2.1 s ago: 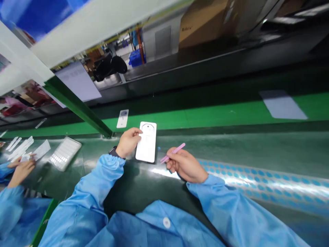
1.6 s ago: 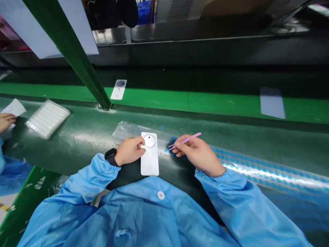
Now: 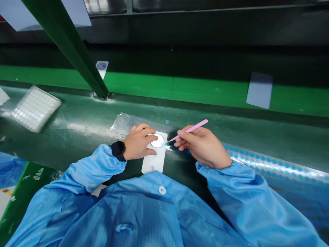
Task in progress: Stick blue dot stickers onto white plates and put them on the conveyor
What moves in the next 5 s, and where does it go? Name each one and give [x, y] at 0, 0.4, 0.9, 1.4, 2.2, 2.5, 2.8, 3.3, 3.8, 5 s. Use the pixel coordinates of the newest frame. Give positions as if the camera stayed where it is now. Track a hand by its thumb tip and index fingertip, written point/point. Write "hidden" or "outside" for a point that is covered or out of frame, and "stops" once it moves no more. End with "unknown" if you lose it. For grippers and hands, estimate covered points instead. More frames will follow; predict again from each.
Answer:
pink tweezers: [188, 131] [182, 129] [181, 128] [182, 129] [182, 130] [182, 130] [182, 129] [185, 129] stops
left hand: [155, 154]/[155, 140] [156, 155]/[158, 143] [156, 155]/[158, 143] [156, 153]/[158, 145] [155, 153]/[161, 146] [155, 153]/[162, 145] stops
right hand: [174, 131]/[178, 137] [165, 130]/[171, 135] [165, 130]/[171, 135] [165, 131]/[171, 135] [167, 132]/[170, 135] [167, 132]/[170, 135] [167, 131]/[171, 135] [169, 130]/[173, 134] [169, 130]/[173, 134] [172, 129]/[175, 134]

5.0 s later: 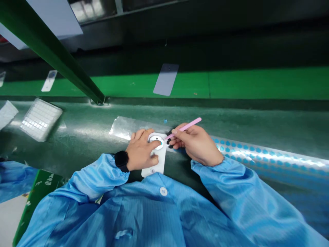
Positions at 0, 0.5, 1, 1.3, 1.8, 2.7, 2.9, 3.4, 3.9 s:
pink tweezers: [184, 128] [189, 129] [190, 128] [190, 128] [192, 128] [207, 131] [201, 134] [195, 136] [196, 134]
white plate with round panel: [155, 155] [145, 112] [129, 89] [121, 78] [94, 81] stops
white plate with round panel: [166, 80] [166, 80] [166, 80] [166, 80] [157, 113] [144, 157] [151, 158] [158, 159] [160, 159]
blue dot sticker: [161, 143] [145, 99] hidden hidden hidden hidden hidden hidden hidden
left hand: [156, 157]/[159, 145] [140, 106]/[145, 94] [135, 62]/[133, 57] [125, 65]/[120, 60] [147, 75]/[142, 70] [139, 144]/[138, 140] [145, 147]/[145, 143] [158, 155]/[156, 145] [162, 158]/[158, 147]
right hand: [168, 130]/[173, 134] [179, 129]/[178, 133] [181, 128]/[178, 132] [183, 127]/[178, 132] [183, 129]/[179, 133] [186, 133]/[192, 134] [181, 137]/[187, 139] [178, 139]/[184, 141] [183, 137]/[187, 142]

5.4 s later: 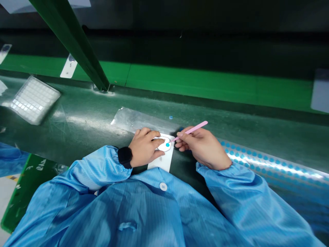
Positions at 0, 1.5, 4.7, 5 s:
pink tweezers: [189, 131] [189, 131] hidden [213, 158]

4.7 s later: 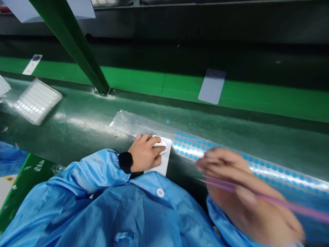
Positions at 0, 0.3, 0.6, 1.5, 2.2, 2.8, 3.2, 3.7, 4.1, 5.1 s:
pink tweezers: hidden [207, 161] [194, 163] [185, 166] [212, 148] [214, 147] [213, 147] [213, 146] [240, 149] [200, 132]
white plate with round panel: [159, 156] [159, 156] [159, 156] [158, 156] [157, 159] [150, 60] [118, 63] stops
white plate with round panel: [212, 86] [212, 86] [212, 86] [212, 86] [212, 86] [212, 86] [177, 72] [229, 55] [156, 154] [154, 155]
left hand: [158, 155]/[163, 149] [158, 155]/[163, 149] [159, 155]/[164, 150] [159, 155]/[163, 150] [158, 159]/[160, 143] [146, 49]/[144, 41] [167, 80]/[160, 73] [147, 71]/[149, 67] [140, 142]/[137, 139] [158, 157]/[159, 145]

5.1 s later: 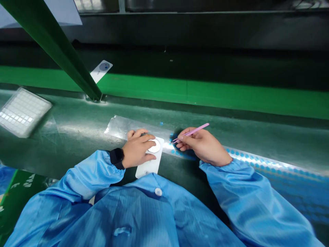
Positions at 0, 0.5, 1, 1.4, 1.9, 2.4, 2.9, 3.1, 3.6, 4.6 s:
pink tweezers: [191, 132] [190, 133] [192, 133] [182, 135] [179, 135] [179, 135] [180, 135] [180, 135] [180, 135] [183, 135]
blue dot sticker: hidden [170, 144] [169, 145] [161, 149] [159, 148] [160, 148] [160, 148] [160, 147] [160, 148] hidden
right hand: [173, 137]/[179, 138] [171, 136]/[177, 138] [179, 135]/[181, 139] [165, 136]/[170, 142] [161, 137]/[167, 141] [161, 137]/[167, 141] [161, 137]/[166, 141] [161, 137]/[167, 141] [161, 138]/[166, 141] [165, 136]/[169, 140]

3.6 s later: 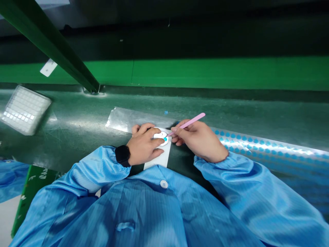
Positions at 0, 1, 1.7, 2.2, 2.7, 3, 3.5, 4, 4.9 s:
pink tweezers: [187, 124] [191, 124] [194, 125] [194, 125] [195, 125] [195, 125] [195, 125] [195, 125] [203, 124]
white plate with round panel: [159, 149] [159, 149] [159, 148] [160, 148] [160, 148] [160, 148] [160, 148] [159, 149] [152, 68]
left hand: [162, 150]/[162, 143] [161, 150]/[164, 142] [161, 150]/[164, 140] [161, 149]/[164, 141] [161, 148]/[164, 142] [160, 148]/[163, 142] [160, 147]/[164, 140] [159, 148]/[162, 142] [154, 59]/[157, 50]
right hand: [166, 128]/[172, 132] [170, 126]/[176, 131] [175, 127]/[178, 130] [176, 127]/[178, 130] [177, 127]/[178, 130] [177, 127]/[178, 130] [177, 126]/[178, 130] [177, 127]/[178, 130] [190, 125]/[184, 129]

